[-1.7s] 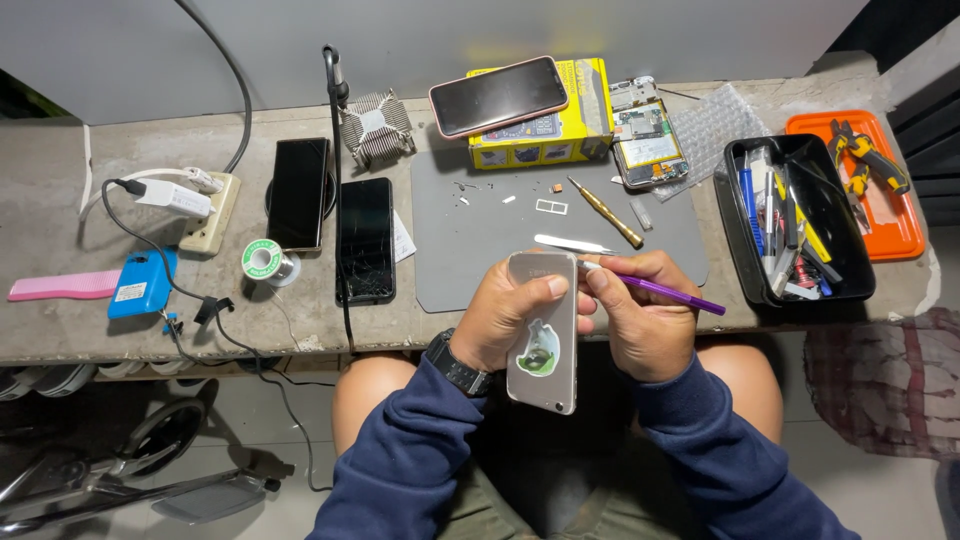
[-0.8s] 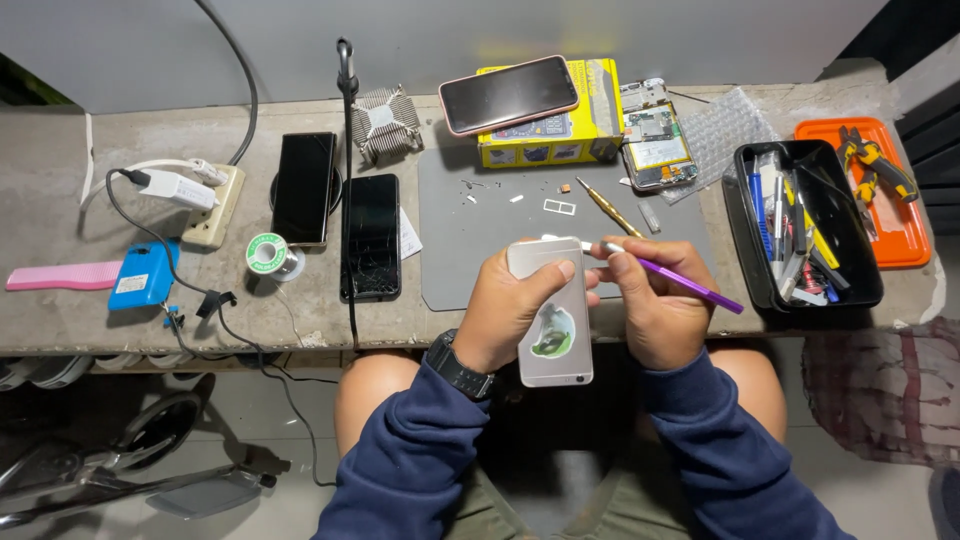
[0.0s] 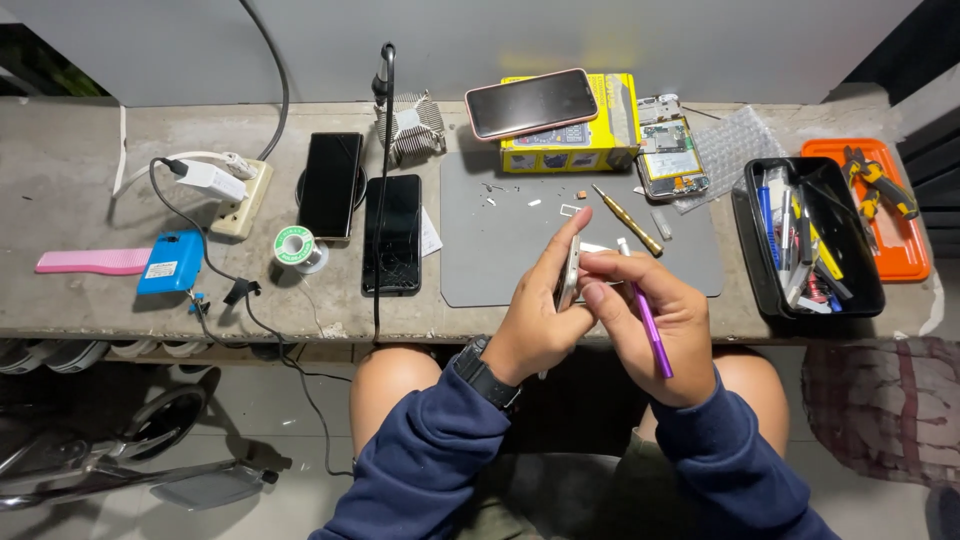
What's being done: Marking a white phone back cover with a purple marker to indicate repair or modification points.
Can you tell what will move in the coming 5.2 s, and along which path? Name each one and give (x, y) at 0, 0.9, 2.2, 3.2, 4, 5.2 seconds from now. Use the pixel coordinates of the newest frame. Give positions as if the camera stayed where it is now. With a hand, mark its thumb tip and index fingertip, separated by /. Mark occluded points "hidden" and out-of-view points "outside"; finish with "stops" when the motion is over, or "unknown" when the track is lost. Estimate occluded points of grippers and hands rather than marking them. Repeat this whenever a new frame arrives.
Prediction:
silver phone with green sticker: (570, 276) (529, 282) (528, 270) (536, 272) stops
purple pen-shaped tool: (646, 315) (596, 338) (634, 321) (647, 266) (632, 264) (678, 249)
left hand: (584, 312)/(583, 209) (572, 294)/(527, 237) (569, 267)/(514, 242) (581, 270)/(524, 253) (583, 277)/(527, 258) (578, 264)/(557, 279)
right hand: (595, 285)/(592, 263) (534, 319)/(546, 308) (590, 277)/(582, 249) (591, 287)/(604, 256) (581, 290)/(588, 266) (636, 254)/(640, 246)

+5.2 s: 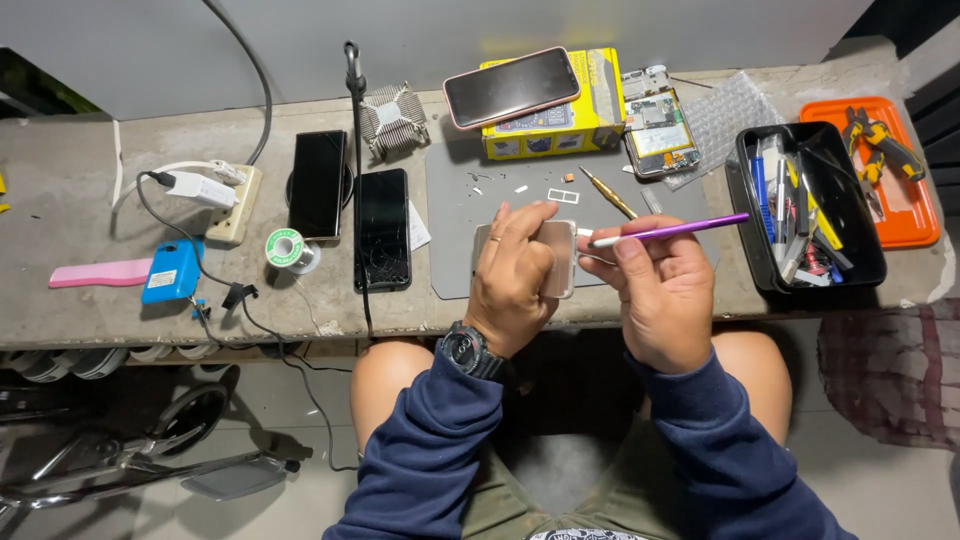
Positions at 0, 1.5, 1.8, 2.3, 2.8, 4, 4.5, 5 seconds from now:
left hand: (566, 252)/(545, 269) (558, 269)/(564, 249) (556, 271)/(564, 250) (554, 273)/(564, 251) (555, 275)/(564, 251) (586, 291)/(567, 217) stops

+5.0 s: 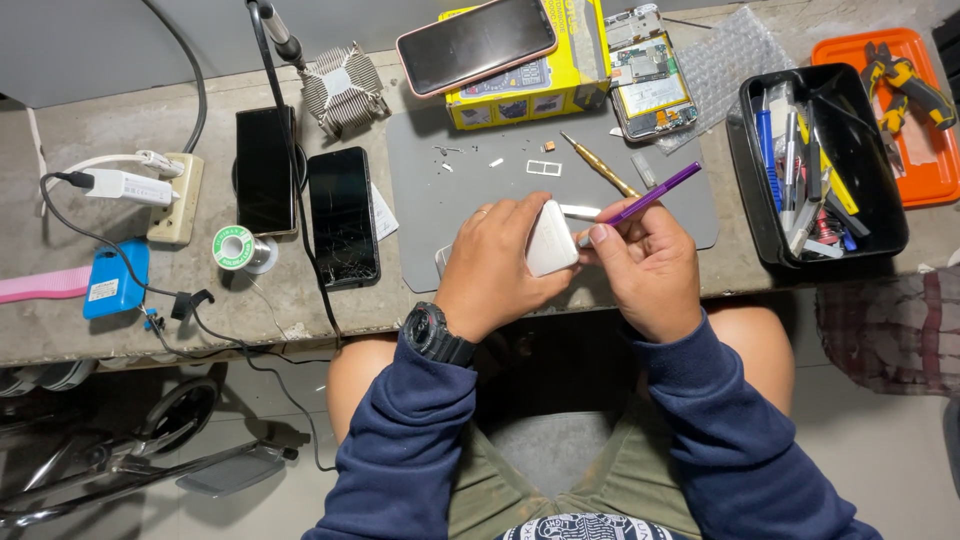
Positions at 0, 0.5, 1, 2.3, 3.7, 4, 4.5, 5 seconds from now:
purple pen-shaped tool: (642, 199) (643, 202) (640, 201) (627, 226) (639, 225) (639, 226) (619, 235) (608, 238)
left hand: (571, 271)/(545, 197) (569, 271)/(544, 196) (568, 266)/(544, 193) (535, 280)/(531, 198) (557, 276)/(542, 198) stops
right hand: (598, 225)/(599, 216) (597, 225)/(598, 216) (596, 220)/(597, 212) (580, 241)/(578, 233) (589, 241)/(593, 234) (588, 241)/(594, 234) (577, 250)/(582, 247) (574, 247)/(575, 245)

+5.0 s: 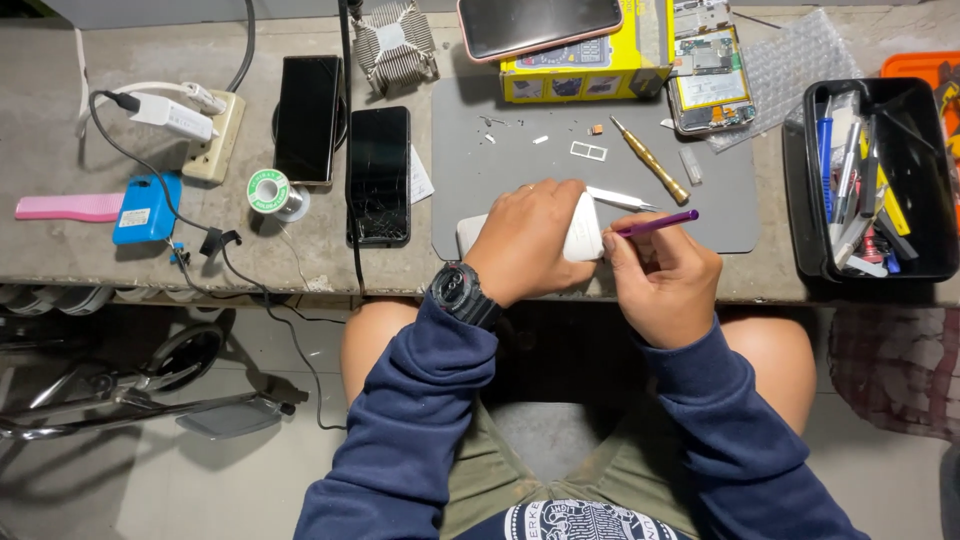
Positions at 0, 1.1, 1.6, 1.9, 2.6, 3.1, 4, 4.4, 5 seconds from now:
silver phone with green sticker: (534, 233) (531, 234) (531, 236) (533, 236) (535, 236) (535, 235) (486, 225) stops
purple pen-shaped tool: (651, 225) (653, 203) (658, 213) (662, 214) (656, 218) (655, 220) (680, 199) (637, 207) (616, 208)
left hand: (592, 264)/(577, 194) (586, 265)/(576, 192) (585, 270)/(571, 196) (579, 274)/(570, 194) (575, 275)/(574, 194) (580, 276)/(575, 193) (551, 262)/(531, 180) (553, 277)/(538, 189) (540, 261)/(537, 195)
right hand: (614, 230)/(616, 228) (608, 217)/(611, 213) (597, 226)/(603, 219) (601, 226)/(605, 219) (600, 226)/(604, 220) (601, 227)/(603, 221) (627, 201)/(624, 195) (593, 214)/(594, 208) (579, 214)/(586, 212)

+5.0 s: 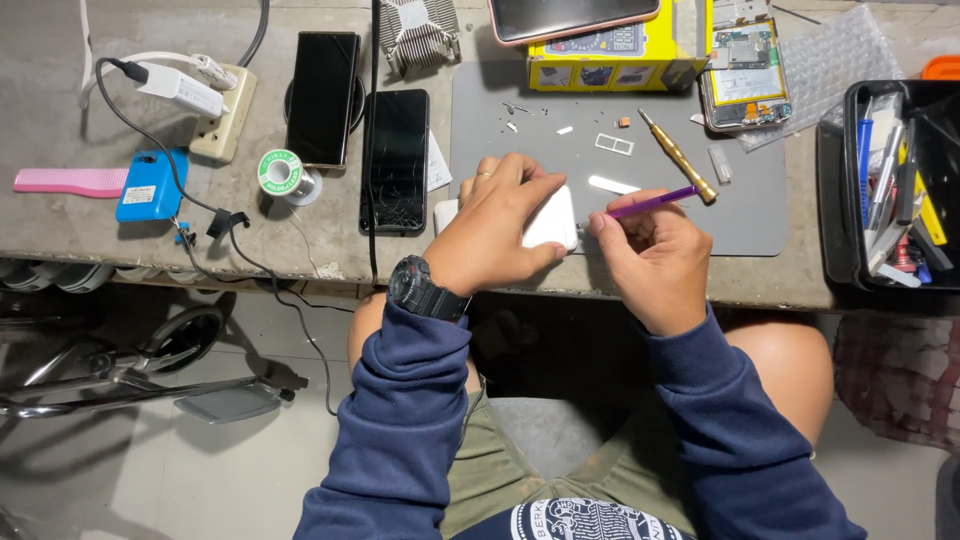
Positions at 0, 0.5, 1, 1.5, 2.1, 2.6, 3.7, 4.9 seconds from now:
silver phone with green sticker: (507, 224) (505, 225) (505, 225) (504, 224) (505, 224) (501, 225) (526, 212) (537, 205)
purple pen-shaped tool: (642, 206) (637, 207) (614, 213) (623, 212) (628, 209) (630, 210) (656, 193) (698, 198)
left hand: (559, 257)/(559, 188) (557, 257)/(557, 189) (559, 256)/(558, 189) (562, 266)/(559, 185) (566, 260)/(560, 188) (560, 257)/(556, 183) (582, 248)/(562, 161) (531, 145)/(550, 137)
right hand: (603, 210)/(610, 209) (599, 211)/(607, 209) (583, 219)/(590, 223) (585, 221)/(592, 220) (583, 218)/(593, 215) (580, 222)/(588, 217) (606, 201)/(612, 196) (651, 189)/(655, 182)

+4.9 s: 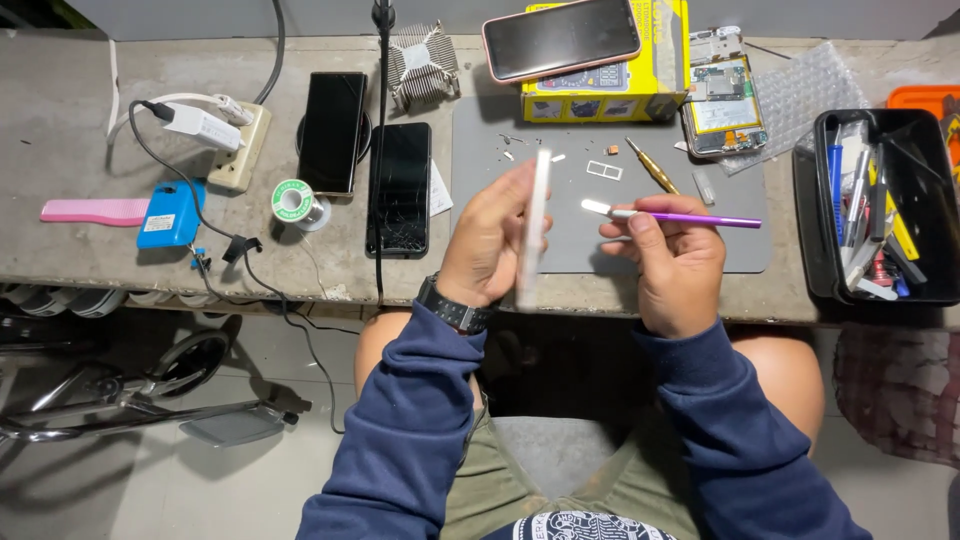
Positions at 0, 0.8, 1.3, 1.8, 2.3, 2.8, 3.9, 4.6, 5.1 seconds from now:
silver phone with green sticker: (534, 228) (578, 273) (576, 274) (569, 280) (567, 285) (567, 280) (563, 287) (572, 281) (567, 270)
purple pen-shaped tool: (684, 219) (704, 220) (697, 220) (685, 223) (659, 237) (633, 260) (657, 244) (630, 275) (699, 237)
left hand: (527, 172)/(545, 165) (616, 235)/(624, 213) (612, 241)/(622, 218) (608, 248)/(618, 228) (604, 249)/(610, 240) (591, 237)/(589, 233) (597, 263)/(606, 258) (582, 240)/(588, 239) (600, 235)/(609, 219)
right hand: (640, 211)/(644, 205) (647, 214)/(658, 209) (641, 217)/(651, 211) (628, 224)/(637, 217) (618, 230)/(618, 228) (602, 229)/(595, 235) (612, 236)/(608, 234) (601, 235)/(597, 238) (650, 223)/(657, 214)

